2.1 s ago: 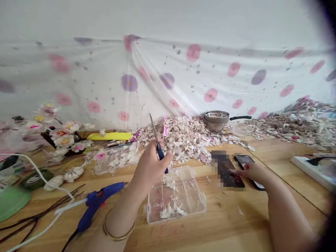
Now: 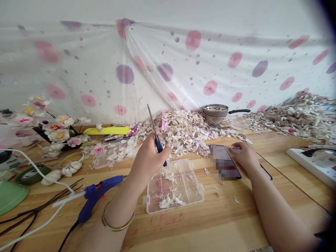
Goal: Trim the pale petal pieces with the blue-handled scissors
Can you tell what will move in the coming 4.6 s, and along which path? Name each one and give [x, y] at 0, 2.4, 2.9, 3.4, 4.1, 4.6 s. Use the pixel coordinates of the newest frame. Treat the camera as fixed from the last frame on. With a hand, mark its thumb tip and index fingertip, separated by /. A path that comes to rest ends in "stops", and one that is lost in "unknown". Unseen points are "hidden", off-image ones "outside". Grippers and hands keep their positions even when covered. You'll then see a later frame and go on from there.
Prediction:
blue-handled scissors: [157, 139] [155, 137] [154, 137] [155, 139] [183, 155] [202, 157]
left hand: [168, 143]/[162, 137] [166, 143]/[160, 137] [165, 143]/[160, 136] [164, 143]/[159, 137] [190, 159]/[184, 154] [187, 154]/[184, 146]
right hand: [227, 147]/[232, 148] [238, 157]/[251, 159] unknown

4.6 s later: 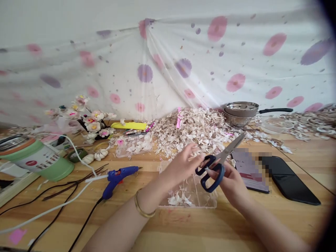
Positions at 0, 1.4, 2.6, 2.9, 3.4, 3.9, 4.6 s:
blue-handled scissors: [217, 161] [217, 171] [218, 168] [223, 166] [226, 165] stops
left hand: [200, 155]/[197, 147] [191, 135]/[193, 125] [187, 131]/[189, 132] [182, 131]/[184, 129] [184, 138]/[186, 137] [182, 137]/[183, 134] [191, 122]/[194, 122]
right hand: [207, 170]/[206, 163] [203, 176]/[207, 174] [205, 171]/[206, 171] [210, 166]/[211, 168] [212, 165]/[212, 166] stops

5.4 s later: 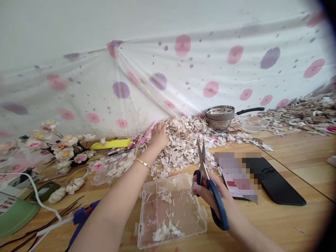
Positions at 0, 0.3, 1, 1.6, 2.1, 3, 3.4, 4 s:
left hand: [165, 135]/[166, 127] [175, 136]/[180, 132] [181, 133]/[180, 132] [172, 130]/[171, 131] [171, 137]/[170, 127] [166, 136]/[167, 132] [167, 141]/[173, 141] [182, 149]/[184, 141]

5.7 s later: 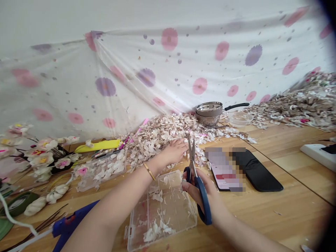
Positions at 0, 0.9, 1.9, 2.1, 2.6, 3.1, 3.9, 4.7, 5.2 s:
blue-handled scissors: [195, 174] [196, 174] [195, 175] [195, 175] [211, 163] [201, 172] [190, 185] [188, 189] [188, 190]
pale petal piece: hidden hidden hidden hidden [185, 149] [180, 177] [173, 190] [173, 197] [173, 198]
right hand: [180, 181]/[184, 180] [181, 180]/[185, 179] [180, 182]/[184, 180] [180, 181]/[185, 180] [193, 166]/[197, 166] [183, 178]/[189, 175] [177, 190]/[180, 185] [178, 194]/[180, 188] [178, 194]/[181, 188]

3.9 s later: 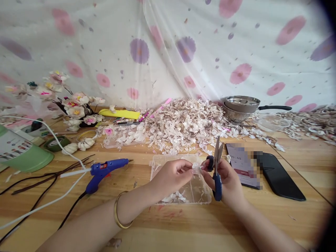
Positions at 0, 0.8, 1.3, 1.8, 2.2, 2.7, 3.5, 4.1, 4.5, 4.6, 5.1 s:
blue-handled scissors: [216, 169] [213, 172] [212, 173] [219, 167] [204, 177] [203, 179] [202, 178] [203, 180] [206, 180] stops
pale petal piece: [196, 169] [196, 175] [195, 175] [197, 166] [183, 148] [188, 155] [187, 154] [184, 155] [183, 155] stops
left hand: [195, 170]/[195, 170] [198, 176]/[199, 184] [196, 177]/[200, 183] [194, 168]/[194, 177] [182, 151]/[184, 159] [189, 157]/[188, 167] [188, 157]/[189, 165] [185, 157]/[184, 168] [182, 157]/[181, 169] [182, 157]/[181, 169] [180, 157]/[177, 169]
right hand: [201, 170]/[205, 166] [201, 173]/[204, 170] [201, 174]/[204, 169] [203, 170]/[206, 167] [200, 183]/[193, 183] [199, 186]/[193, 187] [200, 185]/[194, 188] [197, 186]/[200, 190] [198, 187]/[205, 190] [198, 188]/[205, 190] [200, 191]/[208, 191]

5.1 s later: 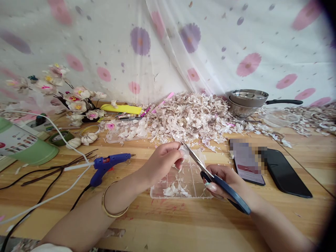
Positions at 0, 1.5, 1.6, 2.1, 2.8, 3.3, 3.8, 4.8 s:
blue-handled scissors: [211, 176] [218, 178] [217, 179] [220, 178] [205, 171] [212, 165] [210, 165] [210, 163]
pale petal piece: [184, 150] [184, 160] [184, 162] [186, 169] [195, 190] [198, 178] stops
left hand: [183, 153]/[180, 164] [183, 159]/[176, 170] [183, 161]/[176, 170] [184, 170]/[178, 177] [193, 191]/[187, 199] [200, 180]/[197, 188] [197, 179]/[192, 185] [197, 182]/[193, 186]
right hand: [203, 186]/[211, 187] [212, 190]/[223, 190] [213, 192]/[225, 191] [213, 191]/[225, 187] [196, 190]/[203, 179] [197, 176]/[206, 171] [197, 179]/[204, 171] [198, 181]/[204, 169]

